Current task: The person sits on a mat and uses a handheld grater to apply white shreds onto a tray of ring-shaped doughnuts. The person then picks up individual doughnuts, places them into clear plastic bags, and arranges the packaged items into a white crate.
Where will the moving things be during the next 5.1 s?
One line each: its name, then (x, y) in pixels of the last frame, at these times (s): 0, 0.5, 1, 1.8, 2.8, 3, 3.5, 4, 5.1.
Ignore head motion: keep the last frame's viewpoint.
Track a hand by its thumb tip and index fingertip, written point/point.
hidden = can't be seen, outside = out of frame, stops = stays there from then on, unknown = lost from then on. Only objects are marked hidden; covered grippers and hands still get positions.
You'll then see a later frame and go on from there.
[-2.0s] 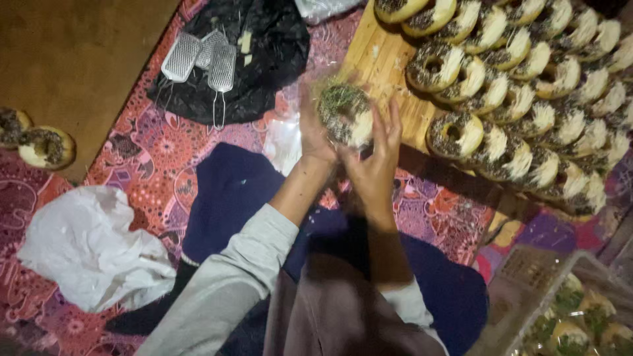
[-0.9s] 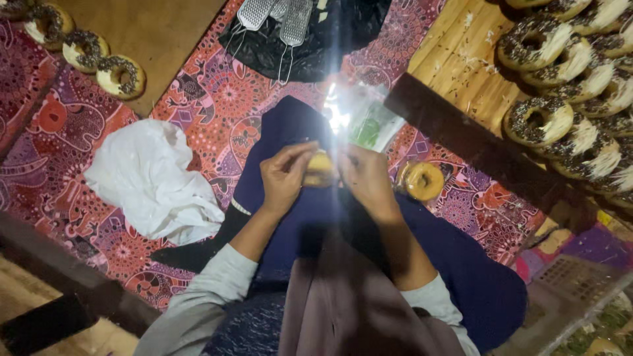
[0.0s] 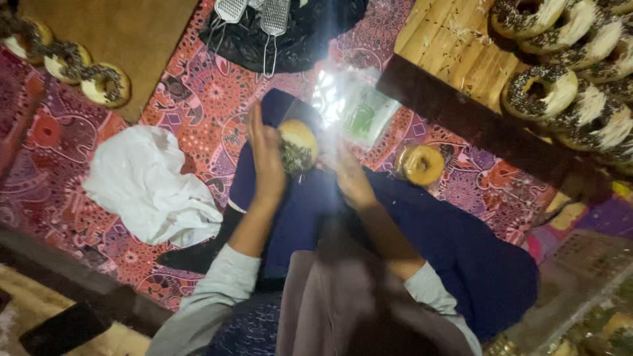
chocolate and cheese doughnut in clear bag: (297, 146) (311, 144) (310, 146) (431, 164) (551, 337) (545, 332) outside hidden outside
doughnut in clear bag: (422, 165) (422, 165) (422, 165) (438, 153) hidden hidden (561, 336) stops
clear plastic bag with green print: hidden hidden hidden hidden hidden (380, 106) (373, 95) (411, 125) (548, 177)
left hand: (270, 124)/(257, 99) (295, 123)/(299, 117) (288, 153)/(289, 157) (420, 148)/(416, 138) (467, 157)/(468, 133) (392, 92)/(393, 74) (369, 95)/(369, 94) (417, 135)/(422, 131) (537, 166)/(562, 129)
right hand: (326, 158)/(327, 134) (334, 128)/(330, 118) (332, 143)/(339, 152) (442, 161)/(440, 142) outside/(577, 355) (558, 348)/(551, 339) outside (600, 302)/(615, 321) (553, 192)/(572, 177)

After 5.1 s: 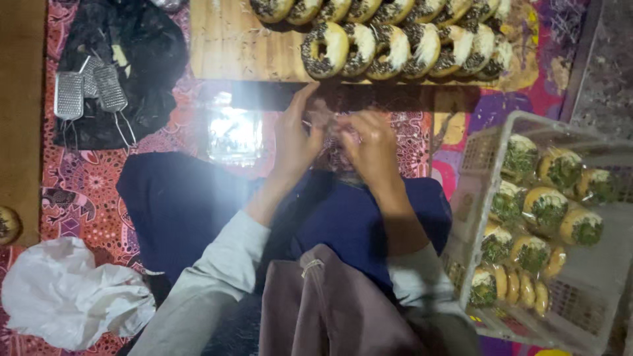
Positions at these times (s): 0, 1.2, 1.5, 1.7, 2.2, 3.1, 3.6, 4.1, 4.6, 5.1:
chocolate and cheese ring doughnut: (325, 50) (325, 50) (325, 50) (325, 50) (325, 48) (242, 80) (181, 205) (182, 205) (195, 207) (204, 181)
clear plastic bag with green print: (328, 124) (313, 91) (307, 97) (303, 87) (258, 71) (254, 78) (195, 197) (200, 198) (203, 206) (209, 183)
left hand: (318, 119)/(309, 81) (313, 127)/(315, 121) (307, 128)/(268, 85) (289, 103)/(292, 65) (212, 53)/(241, 45) (258, 135)/(250, 122) (145, 185)/(154, 180) (141, 197)/(147, 191) (122, 192)/(149, 183) (166, 198)/(168, 207)
right hand: (339, 133)/(343, 114) (319, 119)/(310, 98) (297, 115)/(309, 69) (296, 122)/(303, 74) (328, 76)/(336, 22) (264, 119)/(261, 73) (174, 190)/(178, 183) (174, 165)/(170, 151) (198, 184)/(190, 174) (213, 171)/(219, 169)

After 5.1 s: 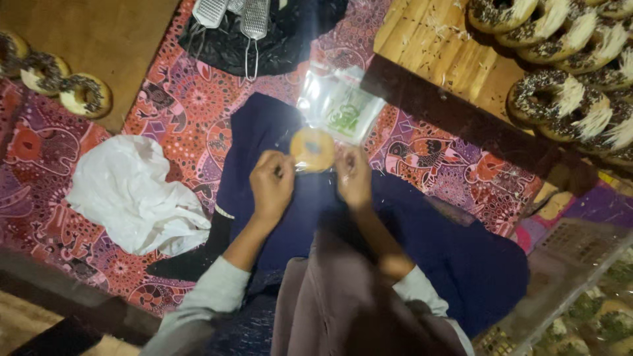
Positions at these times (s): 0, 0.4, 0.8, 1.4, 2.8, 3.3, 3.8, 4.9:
chocolate and cheese ring doughnut: (313, 149) (396, 160) (406, 159) stops
chocolate and cheese ring doughnut: (501, 10) (501, 10) (501, 10) (501, 10) (418, 60) (353, 102) (276, 163) (300, 135)
clear plastic bag with green print: (313, 151) (396, 160) (405, 159) stops
clear plastic bag with green print: (342, 107) (349, 108) (358, 97) (426, 76) (421, 57) (356, 107) (277, 156) (300, 135)
left hand: (291, 158)/(288, 166) (332, 79)/(336, 69) (358, 97)/(359, 79) (415, 104)/(418, 75) (420, 90)/(413, 67) (363, 168)/(366, 135) (265, 140)/(270, 131) (273, 135)/(278, 142)
right hand: (339, 149)/(342, 148) (411, 138)/(420, 130) (366, 88)/(367, 85) (412, 100)/(440, 52) (403, 86)/(448, 65) (368, 129)/(375, 98) (280, 155)/(277, 143) (335, 131)/(332, 140)

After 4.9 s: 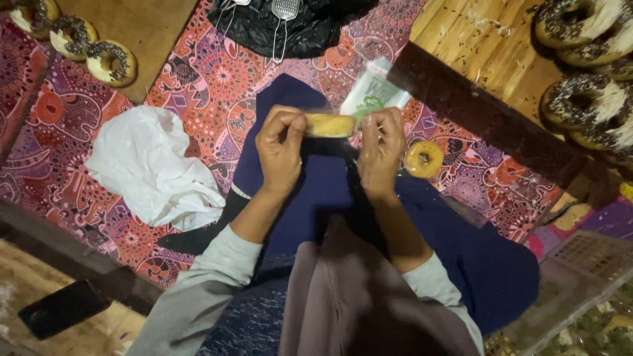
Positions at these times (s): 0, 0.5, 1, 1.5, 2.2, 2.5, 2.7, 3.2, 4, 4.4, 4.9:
chocolate and cheese ring doughnut: (329, 125) (404, 145) (435, 163) stops
chocolate and cheese ring doughnut: (576, 18) (576, 18) (576, 18) (581, 15) (588, 12) (549, 46) (482, 103) (450, 78) (312, 164) (314, 155) (319, 162)
clear plastic bag with green print: (329, 125) (403, 145) hidden hidden (434, 164) stops
clear plastic bag with green print: (374, 97) (374, 97) (391, 106) (430, 121) (440, 45) (416, 45) (422, 39) (448, 77) (314, 155) (314, 150) (319, 160)
left hand: (302, 123)/(305, 130) (374, 121)/(370, 114) (393, 110)/(398, 104) (436, 122)/(443, 113) (430, 41)/(434, 25) (390, 21)/(420, 19) (388, 23)/(416, 14) (437, 138)/(426, 102) (305, 125)/(310, 119) (299, 132)/(304, 125) (294, 120)/(313, 121)
right hand: (364, 123)/(359, 132) (409, 136)/(413, 124) (426, 106)/(439, 103) (440, 119)/(447, 100) (551, 54)/outside (529, 71)/(590, 35) (463, 126)/(507, 94) (431, 106)/(489, 75) (319, 143)/(320, 132) (378, 130)/(376, 114) (347, 143)/(332, 135)

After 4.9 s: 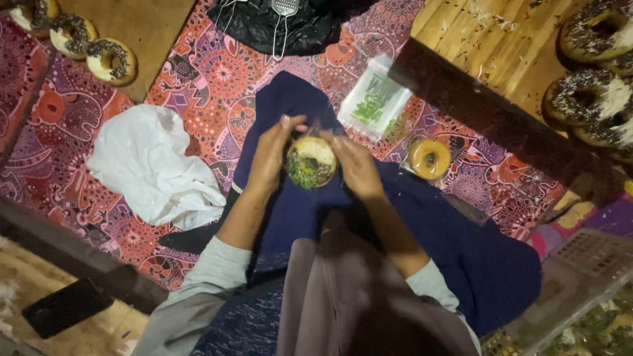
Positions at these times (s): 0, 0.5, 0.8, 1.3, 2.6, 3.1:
chocolate and cheese ring doughnut: (429, 158) (429, 158) (429, 158) hidden outside outside
chocolate and cheese ring doughnut: (311, 162) (315, 158) (386, 163) (437, 173) (447, 142) (516, 312)
clear plastic bag with green print: (429, 158) (429, 158) (429, 158) hidden outside outside
clear plastic bag with green print: (311, 160) (317, 158) (390, 163) (448, 177) (466, 155) (547, 332)
left hand: (284, 122)/(304, 122) (294, 153)/(293, 162) (357, 170)/(358, 166) (451, 187)/(442, 149) (454, 158)/(458, 149) (539, 307)/(530, 320)
right hand: (337, 143)/(322, 135) (338, 148)/(348, 162) (394, 150)/(407, 136) (483, 172)/(494, 159) outside (533, 351)/(602, 353)

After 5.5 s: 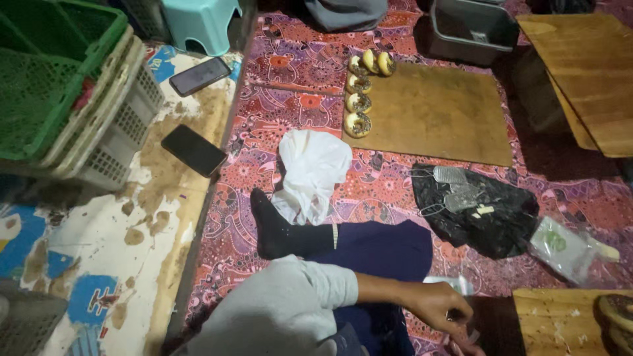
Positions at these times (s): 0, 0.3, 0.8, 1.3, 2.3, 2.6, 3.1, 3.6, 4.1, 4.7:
chocolate and cheese ring doughnut: outside outside outside outside (503, 314) (504, 308) (427, 260) (380, 252) (384, 247) (386, 249)
clear plastic bag with green print: (465, 331) (481, 315) (511, 283) (517, 301) (531, 313) (525, 304) (442, 253) (395, 242) (400, 237) (397, 246)
left hand: (455, 328)/(456, 322) (441, 289)/(448, 284) (494, 322)/(503, 280) (525, 281)/(526, 276) (511, 314)/(517, 296) (489, 320)/(504, 319) (439, 241)/(445, 241) (402, 229)/(405, 229) (409, 212)/(409, 206) (394, 237)/(386, 238)

